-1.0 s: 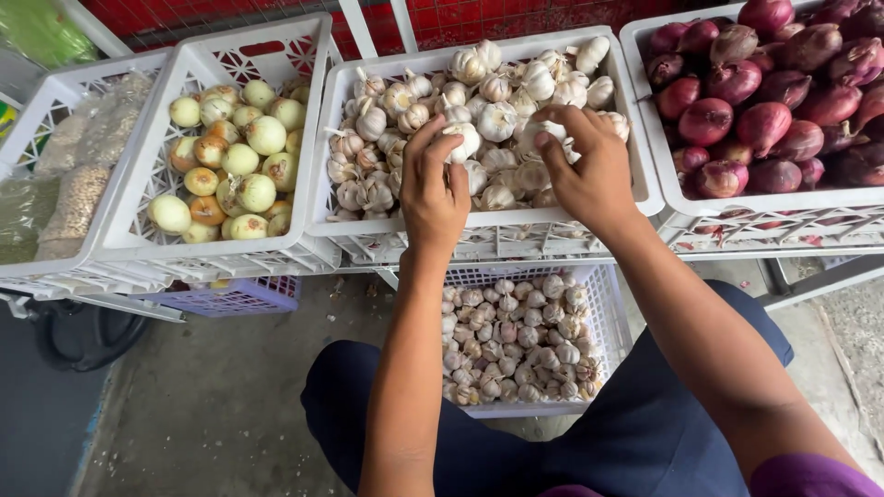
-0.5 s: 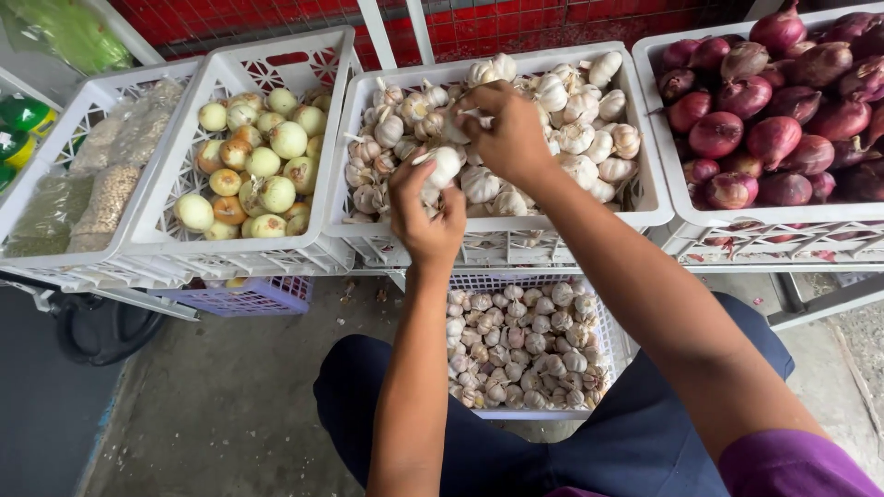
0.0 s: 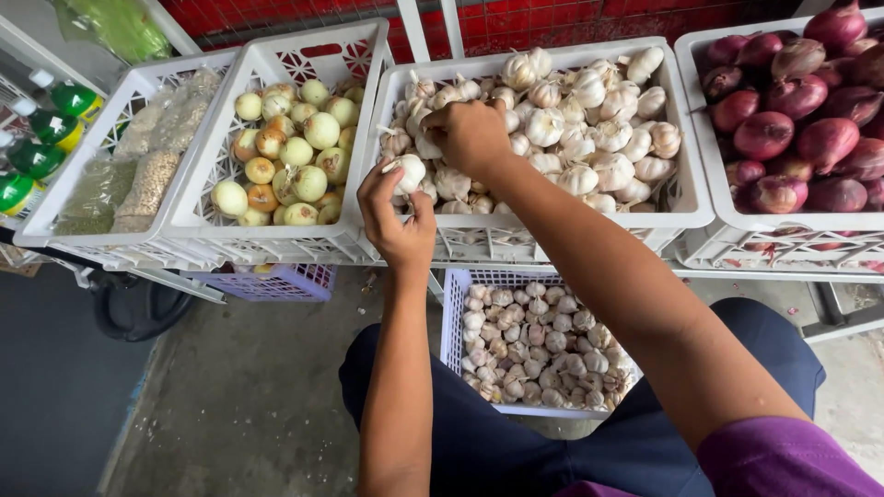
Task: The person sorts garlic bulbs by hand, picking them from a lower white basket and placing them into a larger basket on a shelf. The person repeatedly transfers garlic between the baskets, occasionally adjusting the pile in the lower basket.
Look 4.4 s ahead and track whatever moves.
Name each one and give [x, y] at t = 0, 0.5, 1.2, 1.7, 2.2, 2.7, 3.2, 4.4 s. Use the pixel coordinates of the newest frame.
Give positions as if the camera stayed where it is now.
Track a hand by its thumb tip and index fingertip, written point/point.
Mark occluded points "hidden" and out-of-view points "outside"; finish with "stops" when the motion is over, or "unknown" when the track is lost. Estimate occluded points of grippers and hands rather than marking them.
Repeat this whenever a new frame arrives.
white garlic bulb: [406, 173] [418, 170] [421, 158] [425, 159] [428, 156] [431, 150] hidden hidden
white garlic bulb: [430, 139] [440, 133] [456, 124] [452, 133] [457, 134] [457, 134] hidden hidden
left hand: [405, 188]/[392, 170] [423, 177]/[412, 156] [433, 171]/[410, 145] [434, 170]/[415, 147] [439, 168]/[422, 151] [443, 165]/[431, 156] [506, 242]/[504, 241] [480, 334]/[490, 319]
right hand: [434, 139]/[421, 134] [416, 156]/[412, 143] [459, 132]/[468, 107] [446, 146]/[459, 119] [529, 136]/[545, 98] [548, 148]/[567, 114] [575, 248]/[579, 234] [538, 345]/[520, 331]

